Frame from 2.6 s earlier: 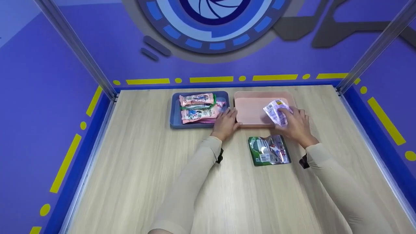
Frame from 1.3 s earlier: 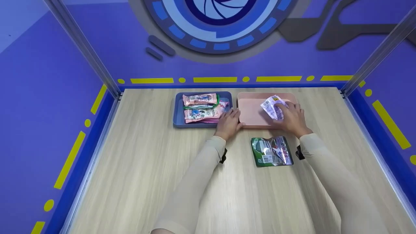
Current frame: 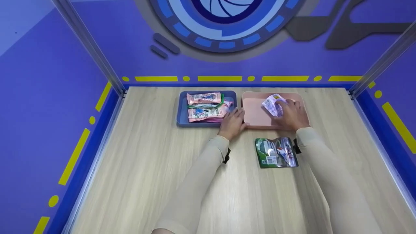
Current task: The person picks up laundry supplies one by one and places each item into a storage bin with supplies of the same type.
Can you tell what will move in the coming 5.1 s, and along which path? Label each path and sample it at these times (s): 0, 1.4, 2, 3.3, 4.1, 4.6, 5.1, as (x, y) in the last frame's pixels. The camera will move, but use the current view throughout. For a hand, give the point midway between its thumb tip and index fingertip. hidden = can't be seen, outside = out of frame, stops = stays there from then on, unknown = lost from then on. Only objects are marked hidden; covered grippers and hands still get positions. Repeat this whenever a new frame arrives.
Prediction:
right hand: (277, 113) (276, 113) (276, 113) (274, 117) (273, 131) (274, 137) (274, 140)

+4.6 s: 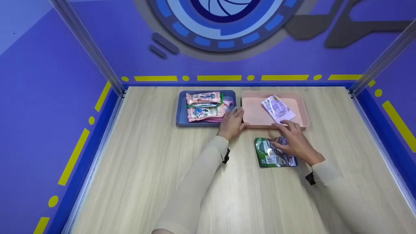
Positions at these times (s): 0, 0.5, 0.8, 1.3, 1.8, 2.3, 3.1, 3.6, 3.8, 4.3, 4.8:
right hand: (274, 136) (274, 140) (273, 143) (272, 149) (271, 155) stops

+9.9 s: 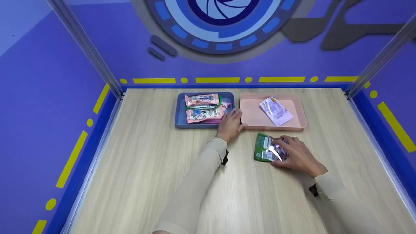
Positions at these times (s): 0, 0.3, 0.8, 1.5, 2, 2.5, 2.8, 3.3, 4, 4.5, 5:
green and silver pouch: (274, 149) (274, 149) (274, 147) (274, 146) (275, 144) (276, 141) (278, 137) (280, 131) (278, 122) (275, 117) (274, 111)
right hand: (274, 154) (275, 154) (276, 153) (277, 151) (277, 151) (279, 147) (280, 144) (283, 138) (282, 129) (279, 123) (276, 118)

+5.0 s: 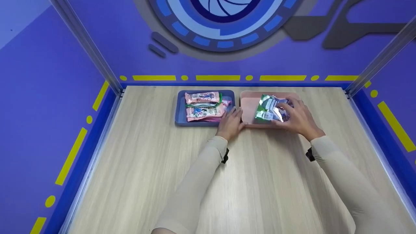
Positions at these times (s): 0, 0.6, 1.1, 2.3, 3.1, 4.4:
green and silver pouch: (274, 110) (273, 105) (269, 102) (261, 104) (260, 107) (260, 109)
right hand: (277, 117) (274, 112) (271, 108) (262, 108) (260, 111) (260, 114)

